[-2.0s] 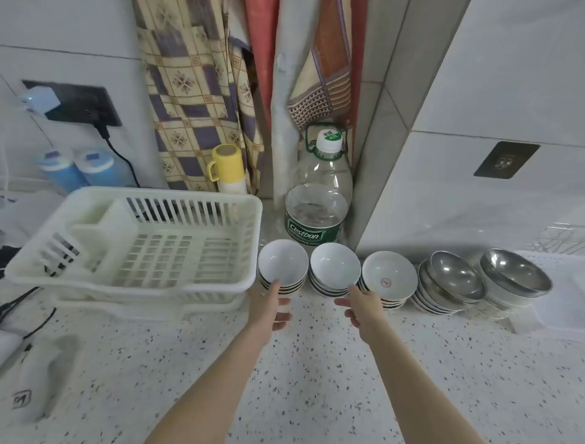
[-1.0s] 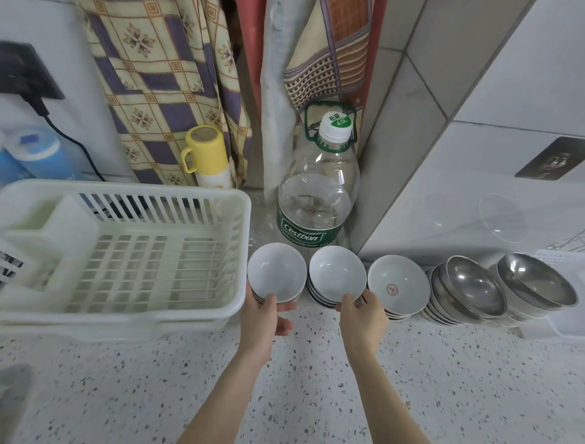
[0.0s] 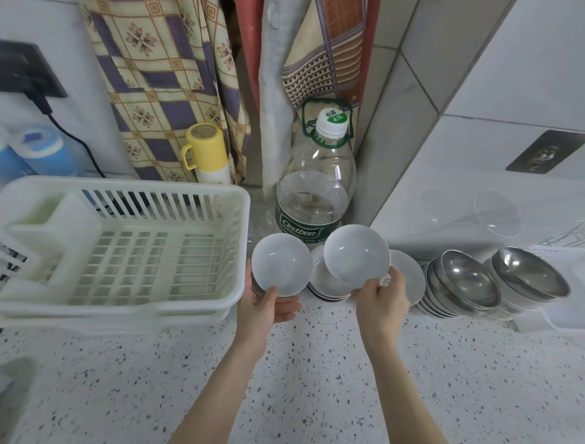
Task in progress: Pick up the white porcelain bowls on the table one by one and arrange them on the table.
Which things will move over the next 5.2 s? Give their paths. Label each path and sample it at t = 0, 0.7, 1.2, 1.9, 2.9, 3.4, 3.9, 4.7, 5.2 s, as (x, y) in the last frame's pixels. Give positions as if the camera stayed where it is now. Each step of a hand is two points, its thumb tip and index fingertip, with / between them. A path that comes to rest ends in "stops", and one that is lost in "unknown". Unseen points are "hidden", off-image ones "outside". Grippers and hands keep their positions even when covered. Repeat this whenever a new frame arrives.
white porcelain bowl: (282, 265) (277, 346) (263, 346) (265, 336) (274, 338) (274, 337) stops
white porcelain bowl: (356, 256) (364, 332) (336, 351) (340, 339) (338, 340) (337, 339) stops
white porcelain bowl: (322, 276) (322, 276) (322, 276) (322, 276) (322, 276) (322, 276) (322, 276) (333, 270) (335, 271)
left hand: (274, 286)/(259, 253) (270, 371)/(248, 332) (257, 373)/(236, 334) (258, 359)/(240, 325) (283, 366)/(254, 339) (283, 366)/(256, 335) (272, 356)/(232, 324) (270, 285)/(255, 262) (269, 290)/(256, 265)
right hand: (377, 281)/(383, 263) (386, 361)/(393, 338) (360, 374)/(365, 353) (361, 363)/(365, 343) (342, 374)/(362, 346) (339, 370)/(362, 342) (368, 355)/(388, 339) (347, 286)/(341, 298) (349, 292)/(343, 286)

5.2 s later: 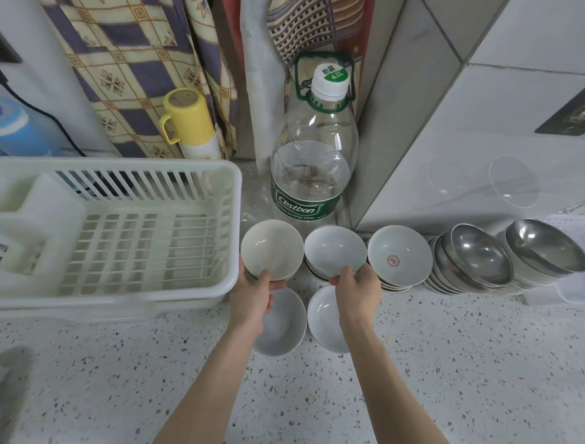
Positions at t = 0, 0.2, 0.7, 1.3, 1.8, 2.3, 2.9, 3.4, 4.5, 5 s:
cream porcelain bowl: (271, 250) (271, 251) (283, 258) (288, 334) (233, 438) (126, 395) (110, 362) (109, 355) (123, 350) (122, 350)
white porcelain bowl: (335, 251) (335, 249) (362, 258) (384, 326) (357, 421) (249, 387) (198, 358) (197, 350) stops
left hand: (267, 272)/(252, 246) (266, 271)/(254, 246) (275, 281)/(261, 249) (281, 366)/(260, 324) outside/(202, 433) (124, 432)/(101, 390) (96, 392)/(81, 352) (98, 381)/(84, 347) (106, 375)/(99, 345) (100, 376)/(88, 343)
right hand: (351, 272)/(344, 266) (350, 279)/(343, 266) (371, 298)/(363, 289) (395, 367)/(386, 359) outside/(368, 434) (271, 424)/(267, 394) (217, 389)/(231, 353) (218, 380)/(230, 343) (218, 375)/(230, 343) (214, 373)/(230, 352)

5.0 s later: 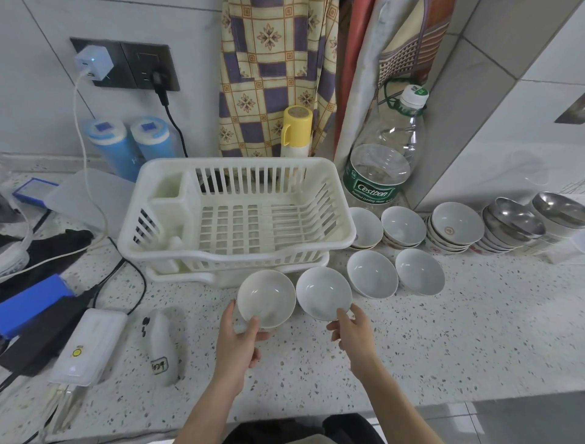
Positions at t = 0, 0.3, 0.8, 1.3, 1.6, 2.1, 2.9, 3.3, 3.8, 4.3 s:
white bowl with red emblem: (365, 227) (365, 227) (365, 227) (365, 227) (356, 228) (360, 226) (389, 232) (402, 284) (391, 335) (387, 336)
white porcelain bowl: (403, 225) (403, 225) (403, 225) (403, 225) (403, 225) (406, 224) (443, 225) (471, 278) (460, 330) (441, 326)
left hand: (257, 316)/(236, 296) (244, 305)/(239, 305) (365, 254)/(365, 254) (365, 240)/(364, 242) (351, 243)/(346, 241) (354, 242)/(339, 219) (380, 249)/(373, 222) (386, 303)/(383, 272) (374, 351)/(360, 317) (371, 354)/(358, 320)
right hand: (340, 311)/(342, 300) (383, 306)/(382, 294) (470, 255)/(463, 256) (422, 237)/(416, 251) (415, 234)/(418, 248) (421, 242)/(414, 246) (459, 246)/(447, 247) (484, 307)/(474, 310) (480, 356)/(468, 363) (468, 345)/(456, 349)

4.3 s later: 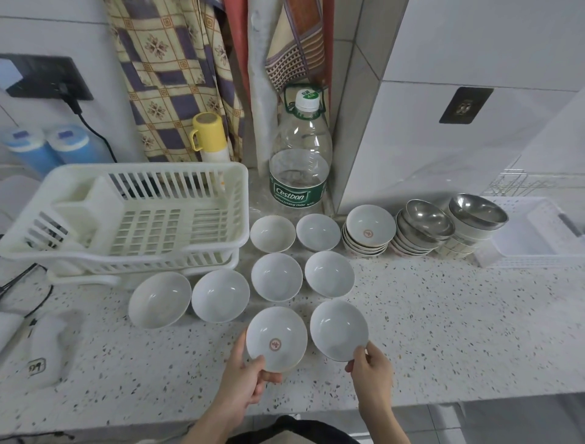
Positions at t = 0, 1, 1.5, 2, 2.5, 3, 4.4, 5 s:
white bowl with red emblem: (276, 339) (273, 334) (273, 335) (263, 331) stops
white bowl with red emblem: (371, 225) (371, 225) (371, 225) (371, 225) (371, 225) (371, 225) (333, 234) (325, 244)
left hand: (259, 358)/(252, 323) (266, 363)/(250, 324) (273, 363)/(250, 327) (272, 383)/(264, 380) (327, 314)/(326, 317) (359, 235)/(335, 226) (322, 255)/(319, 237) (315, 266)/(307, 247)
right hand: (362, 350)/(348, 353) (352, 353)/(342, 345) (345, 356)/(350, 343) (359, 388)/(361, 376) (396, 327)/(390, 315) (405, 277)/(396, 271) (380, 238)/(378, 246) (380, 245)/(380, 241)

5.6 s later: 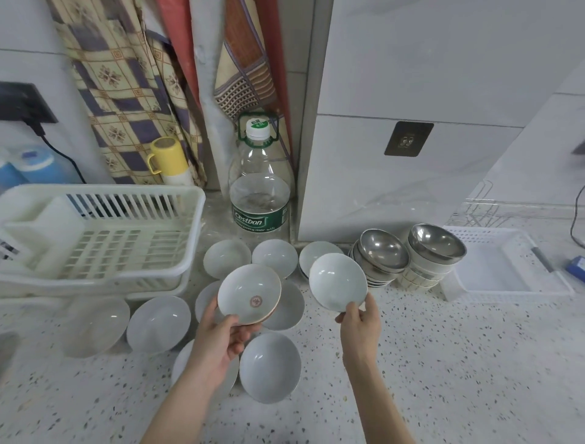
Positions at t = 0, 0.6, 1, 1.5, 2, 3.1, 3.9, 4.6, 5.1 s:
white bowl with red emblem: (250, 294) (251, 316) (251, 320) (252, 325) (266, 340) (343, 379) (339, 376) (335, 370) (335, 370)
white porcelain bowl: (338, 282) (338, 321) (331, 317) (332, 312) stops
left hand: (239, 320)/(235, 289) (240, 340)/(230, 308) (240, 347)/(230, 314) (239, 350)/(230, 317) (245, 362)/(242, 325) (353, 421)/(334, 353) (345, 413)/(317, 345) (314, 274)/(312, 287) (311, 270)/(305, 284)
right hand: (352, 306)/(354, 285) (353, 346)/(354, 321) (347, 341)/(353, 318) (343, 330)/(350, 317) (342, 348)/(333, 347) (366, 395)/(358, 381) (353, 388)/(351, 373) (416, 272)/(410, 276) (403, 258)/(403, 265)

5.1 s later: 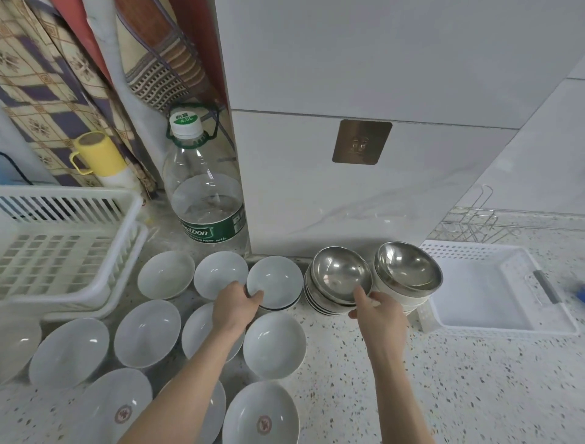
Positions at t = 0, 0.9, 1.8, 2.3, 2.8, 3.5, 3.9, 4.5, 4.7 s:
white bowl with red outer pattern: (274, 281) (270, 275) (252, 328) (252, 343) (257, 353) outside outside outside outside
stainless steel bowl: (342, 275) (347, 260) (349, 359) (342, 351) (338, 352) stops
left hand: (260, 291)/(249, 308) (242, 278)/(241, 289) (218, 346)/(224, 361) (216, 360)/(223, 374) (220, 369)/(224, 386) outside outside outside/(314, 424) outside/(314, 413)
right hand: (361, 287)/(362, 294) (370, 284)/(380, 269) (373, 387)/(376, 367) (364, 375)/(370, 360) (356, 376)/(361, 365) outside outside outside outside/(361, 436)

